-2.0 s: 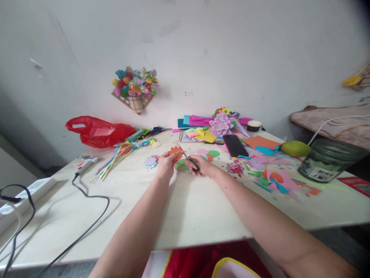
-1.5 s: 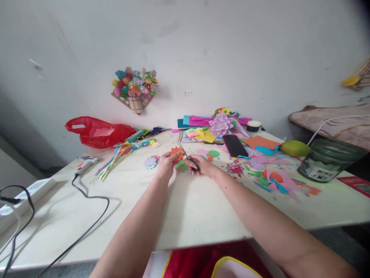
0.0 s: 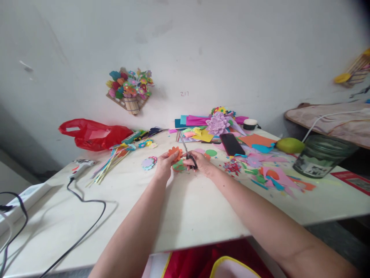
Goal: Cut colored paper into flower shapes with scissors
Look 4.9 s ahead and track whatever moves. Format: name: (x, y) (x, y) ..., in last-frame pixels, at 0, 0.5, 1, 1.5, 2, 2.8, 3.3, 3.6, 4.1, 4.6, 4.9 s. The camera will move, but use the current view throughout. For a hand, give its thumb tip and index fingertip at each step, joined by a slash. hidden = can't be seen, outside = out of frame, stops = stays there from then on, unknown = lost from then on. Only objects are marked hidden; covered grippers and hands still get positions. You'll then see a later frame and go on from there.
right hand: (183, 162)/(183, 157) (181, 161)/(183, 163) (180, 161)/(183, 164) (180, 161)/(184, 164) (179, 161)/(184, 164) (179, 162)/(183, 164) (179, 163)/(183, 165) (181, 161)/(184, 165) stops

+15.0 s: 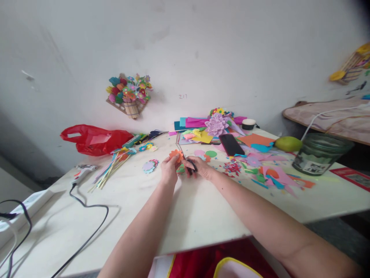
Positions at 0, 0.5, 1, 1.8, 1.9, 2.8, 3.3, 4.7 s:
black-handled scissors: (186, 158) (185, 159) (185, 159) (185, 159) (185, 159) (188, 155) (193, 152) (186, 159)
right hand: (180, 161)/(185, 167) (179, 161)/(184, 166) (179, 162)/(184, 166) (179, 163)/(183, 165) (179, 163)/(183, 165) (182, 163)/(185, 161) (186, 160)/(188, 154) (182, 162)/(185, 167)

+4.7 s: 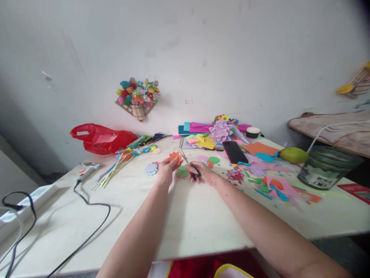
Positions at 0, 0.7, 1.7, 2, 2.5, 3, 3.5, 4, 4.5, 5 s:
right hand: (185, 166)/(188, 171) (185, 167)/(188, 172) (184, 168)/(188, 172) (183, 169)/(187, 172) (185, 168)/(191, 172) (188, 168)/(193, 174) (192, 169)/(196, 175) (192, 170)/(197, 175) (192, 170)/(197, 175) (194, 171)/(193, 175)

